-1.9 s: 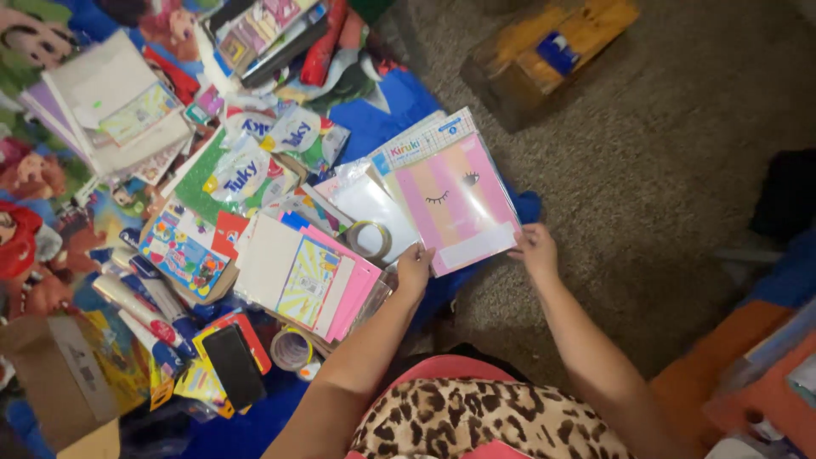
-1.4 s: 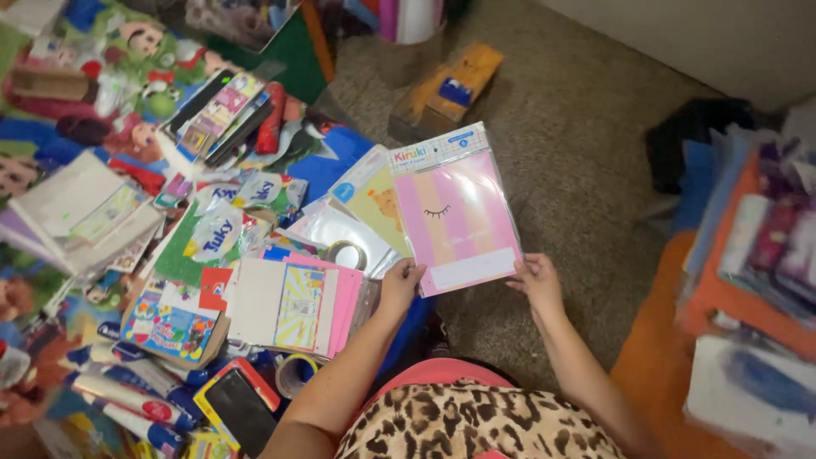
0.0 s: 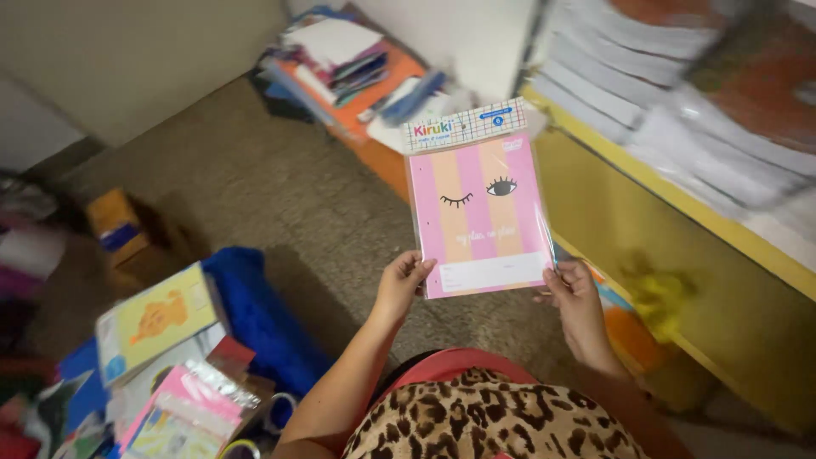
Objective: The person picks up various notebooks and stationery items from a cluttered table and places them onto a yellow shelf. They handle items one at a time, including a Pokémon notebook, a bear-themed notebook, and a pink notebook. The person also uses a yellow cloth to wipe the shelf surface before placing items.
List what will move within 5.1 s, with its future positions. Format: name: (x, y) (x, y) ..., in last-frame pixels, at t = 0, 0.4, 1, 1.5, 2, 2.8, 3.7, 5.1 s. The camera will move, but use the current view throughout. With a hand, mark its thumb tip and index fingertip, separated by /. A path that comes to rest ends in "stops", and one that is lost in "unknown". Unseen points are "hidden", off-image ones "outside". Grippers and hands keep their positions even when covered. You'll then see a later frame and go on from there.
pink striped winking-eye stationery pack: (479, 204) (553, 229) (594, 242) (689, 286) (716, 231) (724, 187) (730, 150) (714, 149)
left hand: (432, 263)/(431, 260) (482, 277)/(481, 277) (511, 284)/(507, 292) (579, 306)/(574, 308) (623, 245)/(610, 246) (637, 222)/(615, 226) (646, 189)/(636, 209) (470, 279)/(470, 286)
right hand: (550, 272)/(555, 268) (608, 320)/(615, 318) (634, 348)/(638, 349) (703, 405)/(702, 408) (743, 328)/(736, 331) (734, 278)/(739, 280) (735, 233)/(724, 245) (564, 316)/(559, 307)

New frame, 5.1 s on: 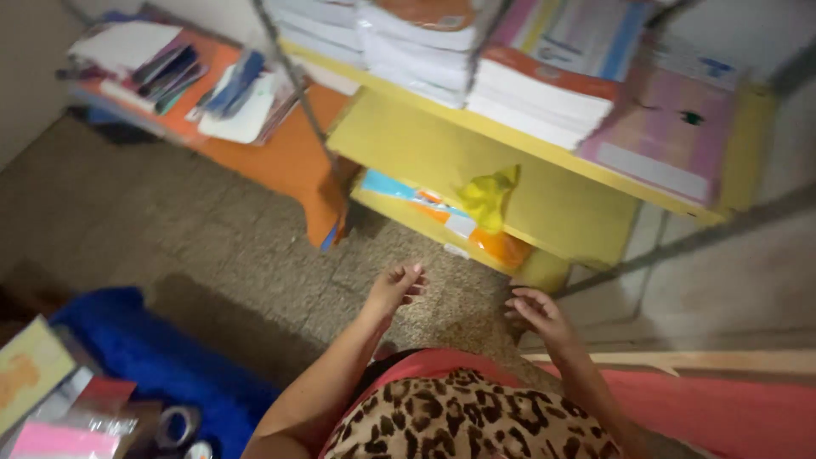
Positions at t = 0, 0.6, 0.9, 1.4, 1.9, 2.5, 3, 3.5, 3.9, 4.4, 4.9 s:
yellow stationery pack with orange cat: (23, 374) (23, 374) (23, 374) (23, 374) (23, 374) (23, 374) (51, 405) (42, 404) (34, 399) outside (33, 278)
left hand: (420, 266)/(423, 273) (261, 275)/(272, 280) (178, 283)/(193, 286) (77, 359)/(105, 356) (11, 425)/(42, 417) (68, 398)/(87, 411) (102, 392)/(114, 401) (78, 400)/(90, 405) (80, 388)/(93, 390) (30, 369)/(48, 379) (64, 328)/(72, 331)
right hand: (517, 300)/(514, 291) (375, 251)/(377, 239) (289, 242)/(292, 230) (182, 255)/(183, 247) (51, 295)/(53, 292) (32, 326)/(28, 326) (73, 340)/(66, 337) (77, 342)/(80, 332) (67, 336)/(68, 331) (33, 291)/(39, 290) (119, 244)/(123, 241)

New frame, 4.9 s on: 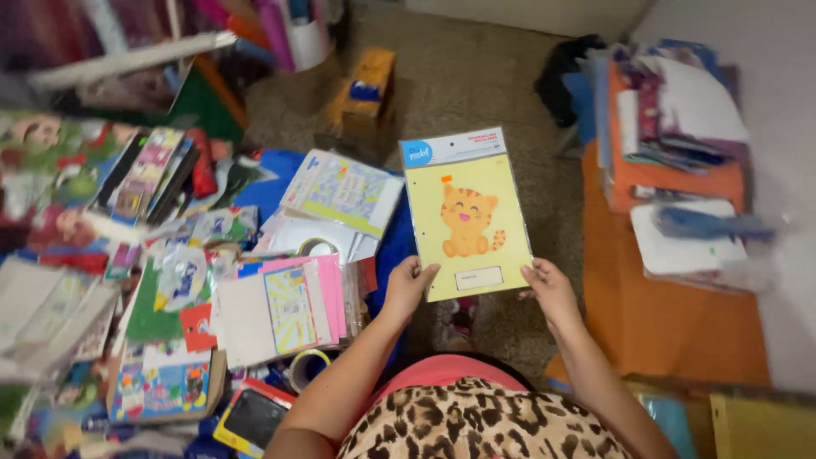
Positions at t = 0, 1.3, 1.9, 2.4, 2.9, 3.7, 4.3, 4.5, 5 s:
yellow stationery pack with orange cat: (465, 214) outside outside outside outside outside outside outside outside
left hand: (434, 267)/(431, 269) outside outside outside outside outside outside outside outside
right hand: (524, 267)/(523, 261) outside outside outside outside outside outside outside outside

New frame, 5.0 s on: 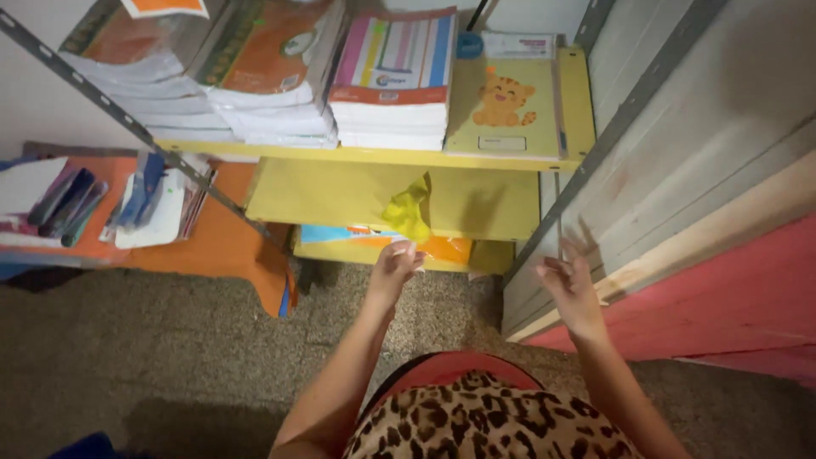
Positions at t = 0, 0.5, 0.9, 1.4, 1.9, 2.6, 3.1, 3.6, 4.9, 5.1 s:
left hand: (412, 248)/(408, 244) (363, 305)/(353, 292) (292, 338)/(287, 330) (134, 404)/(137, 398) outside outside outside outside outside outside
right hand: (543, 269)/(567, 241) (513, 300)/(523, 267) (424, 294)/(434, 261) (262, 307)/(265, 275) (141, 343)/(139, 311) outside outside outside outside outside

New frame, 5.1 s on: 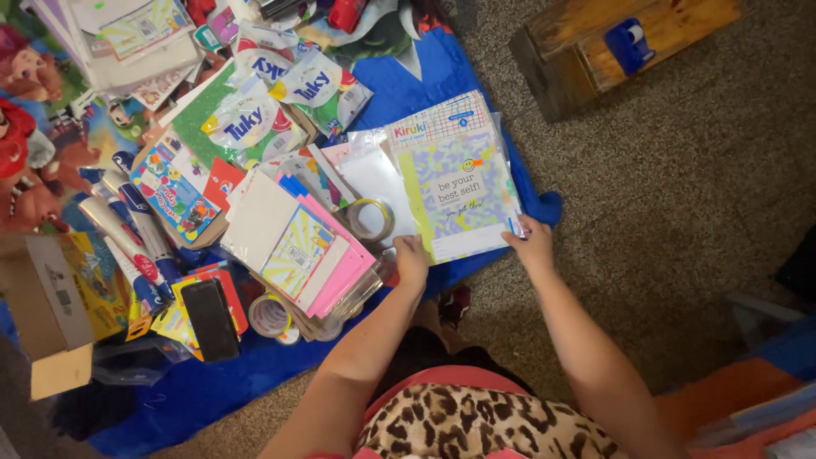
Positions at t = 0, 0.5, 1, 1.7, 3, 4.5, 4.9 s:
lilac and lime 'be your best self' stationery pack: (454, 180) (467, 187) (524, 207) (619, 357) outside outside outside
left hand: (416, 234)/(410, 236) (430, 235)/(427, 225) (457, 257)/(454, 240) (509, 371)/(519, 346) outside outside outside
right hand: (504, 232)/(523, 215) (520, 230)/(530, 222) (578, 290)/(590, 273) outside/(629, 445) outside outside outside

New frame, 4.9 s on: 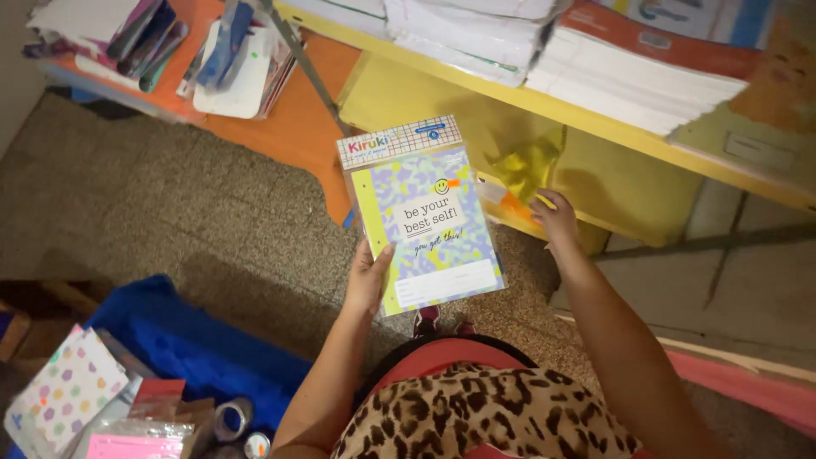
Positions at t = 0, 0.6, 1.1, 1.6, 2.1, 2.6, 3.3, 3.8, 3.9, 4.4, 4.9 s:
lilac and lime 'be your best self' stationery pack: (422, 215) (408, 217) (460, 215) (500, 237) (500, 239) (485, 229) (470, 204) (458, 208) (456, 207) (519, 233) (729, 255)
yellow cloth: (528, 167) (529, 164) (567, 184) (487, 196) (491, 183) (535, 195) (533, 235) (557, 248) (556, 248) (577, 293) (616, 369)
left hand: (392, 242)/(386, 227) (381, 245)/(376, 233) (422, 235)/(419, 223) (457, 253)/(457, 239) (455, 263)/(457, 246) (441, 257)/(441, 238) (431, 239)/(432, 225) (421, 239)/(419, 225) (420, 238)/(419, 226) (472, 255)/(471, 241) (663, 280)/(651, 242)
right hand: (532, 197)/(540, 188) (519, 190)/(527, 182) (583, 201)/(603, 190) (481, 282)/(466, 256) (467, 268)/(449, 238) (503, 259)/(501, 219) (533, 281)/(541, 247) (561, 238)/(573, 232) (561, 235)/(574, 232) (584, 282)/(583, 271) (681, 384)/(670, 372)

